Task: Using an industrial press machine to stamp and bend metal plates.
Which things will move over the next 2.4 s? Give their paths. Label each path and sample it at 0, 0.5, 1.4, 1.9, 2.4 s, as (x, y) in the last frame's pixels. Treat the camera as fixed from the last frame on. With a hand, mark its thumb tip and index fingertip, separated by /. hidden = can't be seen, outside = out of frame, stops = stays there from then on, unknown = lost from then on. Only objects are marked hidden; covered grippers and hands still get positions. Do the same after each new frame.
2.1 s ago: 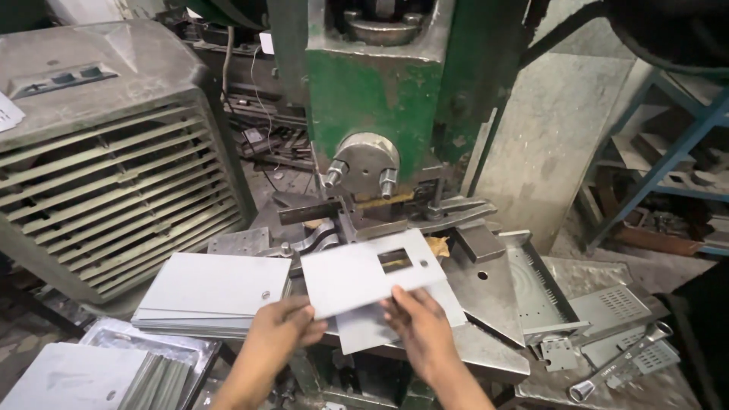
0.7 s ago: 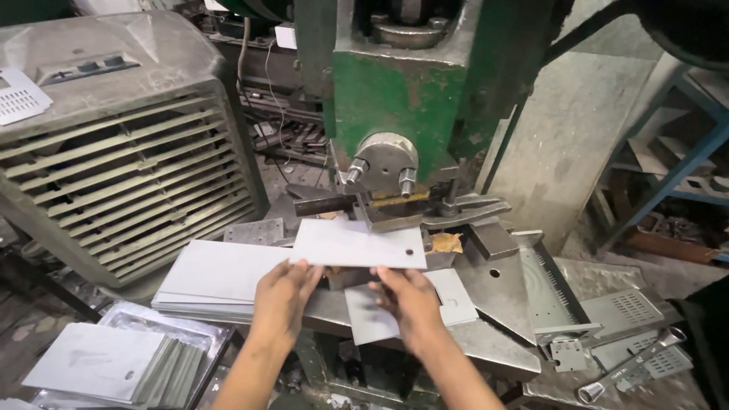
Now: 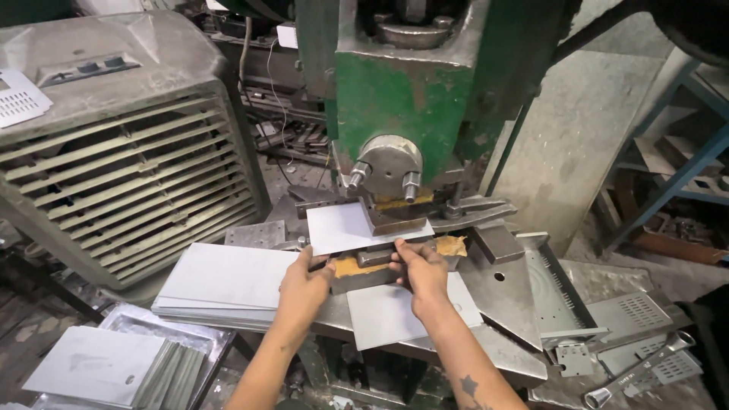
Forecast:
gray metal plate: (368, 225) (369, 227) (371, 228) (373, 232) (411, 305)
left hand: (330, 266)/(309, 247) (318, 274)/(310, 245) (324, 273)/(310, 244) (321, 257)/(328, 259) (301, 308)/(305, 308)
right hand: (399, 240)/(399, 248) (399, 242)/(400, 251) (399, 243)/(401, 253) (407, 259)/(397, 266) (417, 315)/(413, 328)

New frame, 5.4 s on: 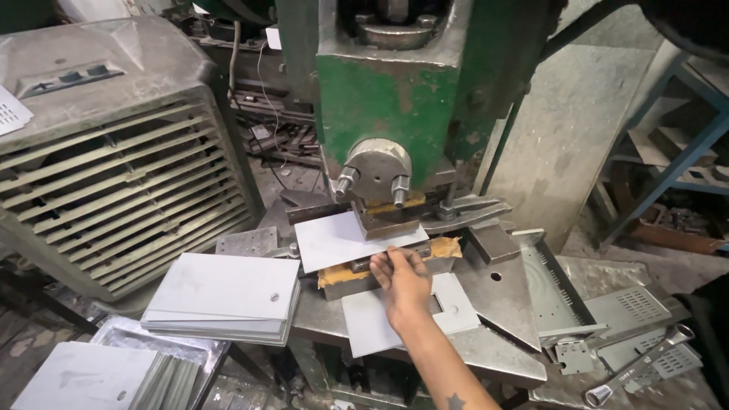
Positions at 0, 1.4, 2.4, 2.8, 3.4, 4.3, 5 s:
gray metal plate: (361, 239) (361, 230) (368, 250) (411, 314) stops
gray metal plate: (226, 286) (226, 286) (226, 286) (225, 285) (292, 288) (355, 238) (360, 234)
left hand: (163, 365)/(141, 290) (316, 261)/(276, 247) (334, 288)/(323, 284) (205, 296)/(152, 287) (206, 297)/(212, 298) (303, 267)/(312, 262) (311, 262)/(300, 249)
right hand: (394, 249)/(393, 251) (392, 246)/(394, 257) (409, 255)/(409, 259) (447, 328)/(443, 333) (408, 330)/(401, 328) (389, 252)/(388, 255) (391, 248)/(391, 253)

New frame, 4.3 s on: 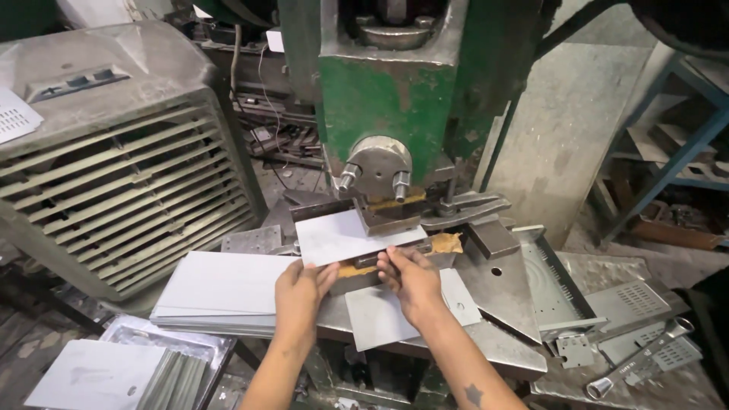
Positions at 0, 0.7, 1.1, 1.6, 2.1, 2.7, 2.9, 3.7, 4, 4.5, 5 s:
gray metal plate: (361, 235) (365, 231) (367, 233) (368, 232) (367, 227) (413, 307) stops
gray metal plate: (228, 284) (228, 284) (228, 284) (228, 284) (228, 284) (237, 284) (228, 284) (349, 258) (365, 256) (367, 248) (362, 229)
left hand: (311, 263)/(319, 258) (318, 258)/(307, 246) (312, 280)/(307, 246) (310, 283)/(307, 245) (310, 282)/(306, 244) (233, 278)/(195, 266) (198, 296)/(172, 293) (269, 272)/(275, 273) (298, 285)/(306, 286) (307, 277)/(305, 268) (314, 260)/(287, 250)
right hand: (394, 249)/(393, 252) (396, 245)/(396, 250) (396, 245)/(397, 250) (397, 244)/(398, 250) (398, 239)/(395, 241) (449, 322)/(444, 325) (444, 315)/(442, 335) (383, 312)/(381, 300) (398, 291)/(393, 288) (400, 267)/(398, 272) (391, 245)/(392, 252)

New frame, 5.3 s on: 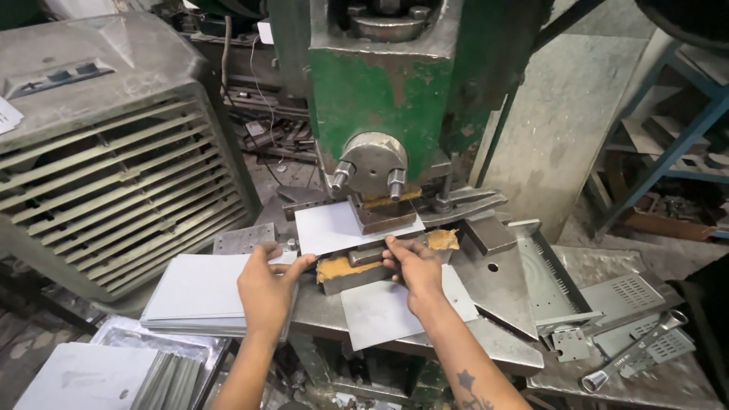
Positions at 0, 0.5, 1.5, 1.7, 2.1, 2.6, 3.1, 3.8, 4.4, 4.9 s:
gray metal plate: (359, 227) (359, 226) (360, 223) (363, 235) (407, 298) (409, 303) stops
gray metal plate: (218, 287) (218, 287) (218, 287) (218, 287) (218, 287) (194, 291) (295, 272) (358, 230) stops
left hand: (312, 258)/(278, 247) (314, 258)/(283, 249) (308, 247)/(298, 237) (325, 274)/(314, 254) (322, 309)/(309, 290) (138, 307)/(113, 316) (207, 277)/(213, 273) (308, 262)/(305, 254) (324, 277)/(297, 247) (319, 272)/(300, 245)
right hand: (391, 239)/(391, 247) (391, 239)/(392, 248) (392, 234)/(391, 241) (394, 248)/(391, 254) (423, 311)/(421, 313) (428, 314)/(424, 338) (393, 329)/(384, 339) (386, 242)/(384, 246) stops

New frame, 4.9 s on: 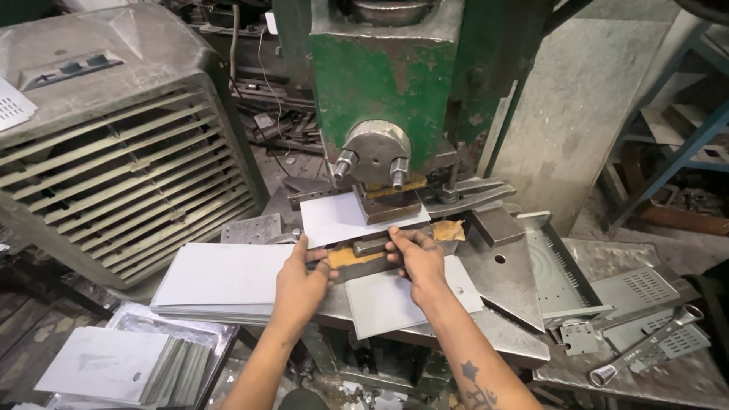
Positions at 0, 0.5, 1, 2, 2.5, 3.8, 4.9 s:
gray metal plate: (364, 218) (365, 219) (366, 225) (414, 294) stops
left hand: (324, 262)/(305, 235) (321, 252)/(305, 235) (316, 257)/(316, 256) (369, 338)/(345, 302) (372, 337)/(354, 302) (372, 355)/(347, 325) (373, 335)/(348, 308)
right hand: (393, 229)/(393, 240) (393, 229)/(395, 239) (402, 231)/(399, 234) (455, 303)/(475, 283) (457, 313)/(479, 277) (463, 317)/(478, 275) (466, 311)/(480, 277)

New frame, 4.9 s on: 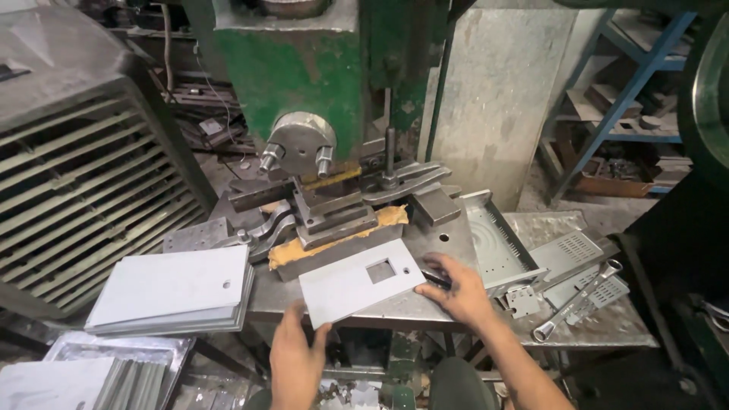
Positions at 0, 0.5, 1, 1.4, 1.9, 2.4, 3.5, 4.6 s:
gray metal plate: (170, 286) (170, 286) (170, 286) (132, 305) (240, 261) (297, 213) (306, 212) (329, 245)
left hand: (329, 326)/(302, 303) (326, 331)/(299, 299) (277, 282)/(251, 263) (75, 330)/(57, 346) (147, 299)/(160, 299) (245, 246)/(251, 244) (257, 265)/(247, 234) (278, 300)/(273, 291)
right hand: (416, 290)/(427, 257) (416, 292)/(426, 260) (416, 288)/(429, 256) (427, 278)/(430, 265) (350, 306)/(344, 295) (338, 220)/(335, 226) (342, 218)/(344, 229) (367, 254)/(365, 259)

